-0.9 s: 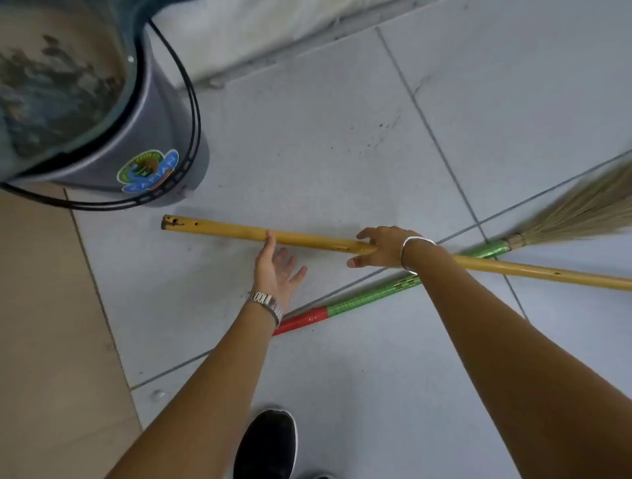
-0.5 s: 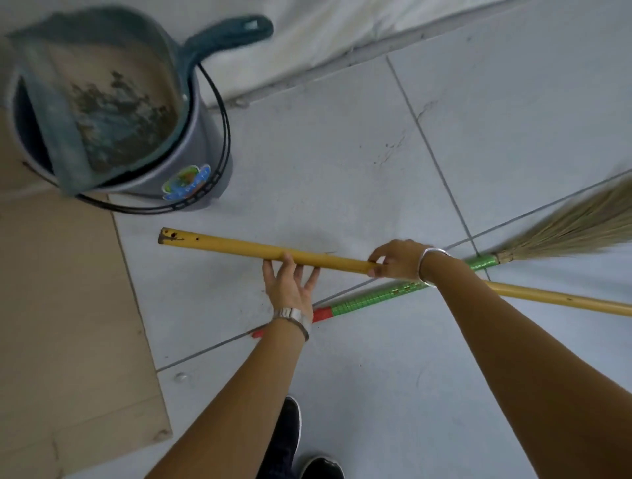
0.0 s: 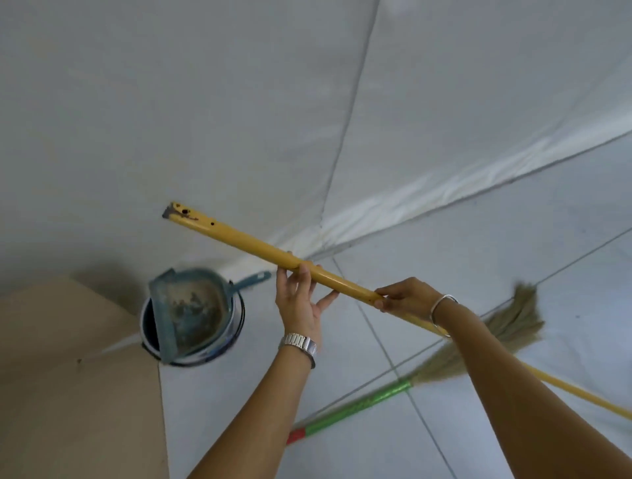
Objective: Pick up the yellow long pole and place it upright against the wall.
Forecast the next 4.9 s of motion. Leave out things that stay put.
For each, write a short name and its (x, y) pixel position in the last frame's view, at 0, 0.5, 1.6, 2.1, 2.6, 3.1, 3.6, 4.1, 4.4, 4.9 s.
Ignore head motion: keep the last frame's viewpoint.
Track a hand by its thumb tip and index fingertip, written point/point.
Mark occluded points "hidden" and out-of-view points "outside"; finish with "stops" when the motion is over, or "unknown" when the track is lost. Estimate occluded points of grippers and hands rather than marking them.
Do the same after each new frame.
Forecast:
yellow long pole (mop handle): (420, 322) (521, 156) hidden hidden hidden hidden hidden hidden hidden hidden

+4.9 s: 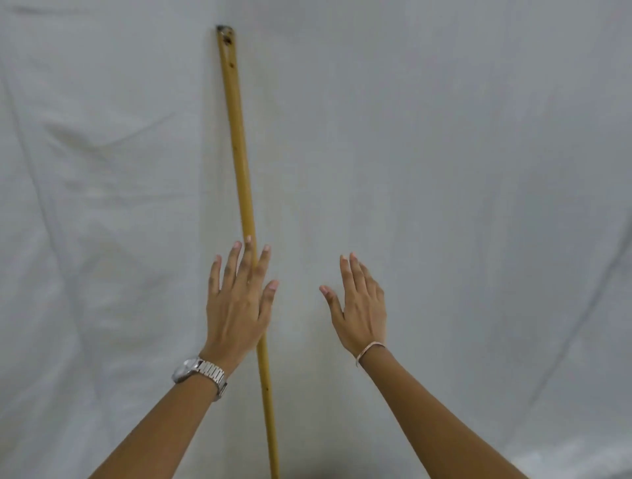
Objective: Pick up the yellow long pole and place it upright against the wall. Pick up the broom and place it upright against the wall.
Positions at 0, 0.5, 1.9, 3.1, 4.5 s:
left hand: (271, 279)/(263, 245) (507, 439)/(476, 390) outside outside (184, 375)/(169, 356)
right hand: (325, 285)/(344, 254) (537, 436)/(548, 401) outside outside outside

